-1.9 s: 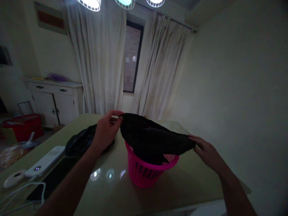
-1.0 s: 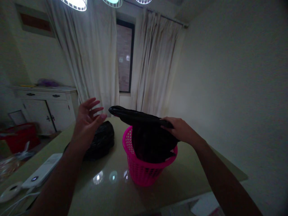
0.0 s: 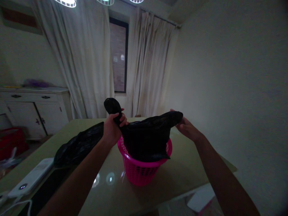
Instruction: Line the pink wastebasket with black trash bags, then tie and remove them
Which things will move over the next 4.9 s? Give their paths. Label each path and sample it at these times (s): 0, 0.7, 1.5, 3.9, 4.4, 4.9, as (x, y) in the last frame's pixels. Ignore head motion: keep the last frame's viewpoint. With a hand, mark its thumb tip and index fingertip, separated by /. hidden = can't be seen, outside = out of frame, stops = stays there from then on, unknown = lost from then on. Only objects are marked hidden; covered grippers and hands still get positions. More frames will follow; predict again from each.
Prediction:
black trash bag: (145, 137) (144, 146) (143, 145) (171, 122) (172, 145) (168, 149)
black trash bag: (79, 147) (79, 147) (79, 147) (89, 144) (91, 145) (81, 106)
right hand: (178, 126)/(170, 112) (138, 127)/(137, 125) (139, 122)/(141, 125) (177, 116)/(179, 113) (175, 146)/(170, 142) (147, 117)/(145, 116)

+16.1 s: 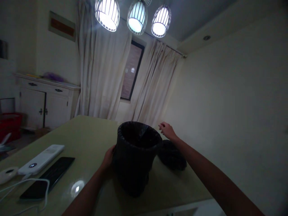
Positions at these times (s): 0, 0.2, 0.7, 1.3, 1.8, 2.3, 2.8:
black trash bag: (136, 157) (134, 156) (144, 156) (149, 145) (140, 128) (106, 107) (105, 130)
left hand: (119, 149)/(118, 146) (112, 142)/(113, 143) (129, 143)/(131, 139) (134, 140)/(134, 145) (133, 143)/(135, 135) (95, 115)/(91, 111) (95, 136)/(94, 133)
right hand: (159, 125)/(158, 127) (160, 131)/(159, 137) (159, 128)/(160, 130) (147, 102)/(148, 103) (143, 71)/(140, 78) (144, 81)/(143, 84) (152, 113)/(151, 115)

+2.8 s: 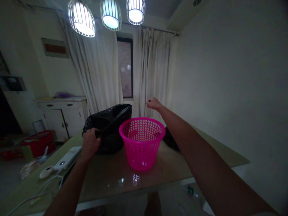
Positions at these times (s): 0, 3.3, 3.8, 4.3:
black trash bag: (170, 140) (146, 118) (147, 113) (152, 120)
black trash bag: (108, 128) (98, 140) stops
left hand: (100, 134)/(99, 132) (147, 137)/(140, 133) (129, 134)/(131, 134) (134, 126)/(135, 124)

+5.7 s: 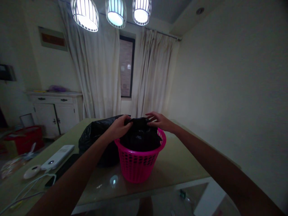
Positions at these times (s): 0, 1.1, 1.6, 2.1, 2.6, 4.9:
black trash bag: (140, 135) (140, 134) (139, 129) (139, 125) (138, 138) (142, 141)
pink wastebasket: (139, 161) (139, 161) (139, 161) (139, 161) (139, 161) (141, 174)
left hand: (133, 121)/(133, 122) (121, 123)/(127, 118) (117, 121)/(120, 118) (112, 114)/(109, 104) (98, 136)/(95, 127) (124, 142)/(123, 143)
right hand: (147, 124)/(145, 118) (149, 132)/(144, 122) (158, 118)/(152, 116) (163, 115)/(160, 109) (179, 152)/(173, 132) (159, 140)/(156, 144)

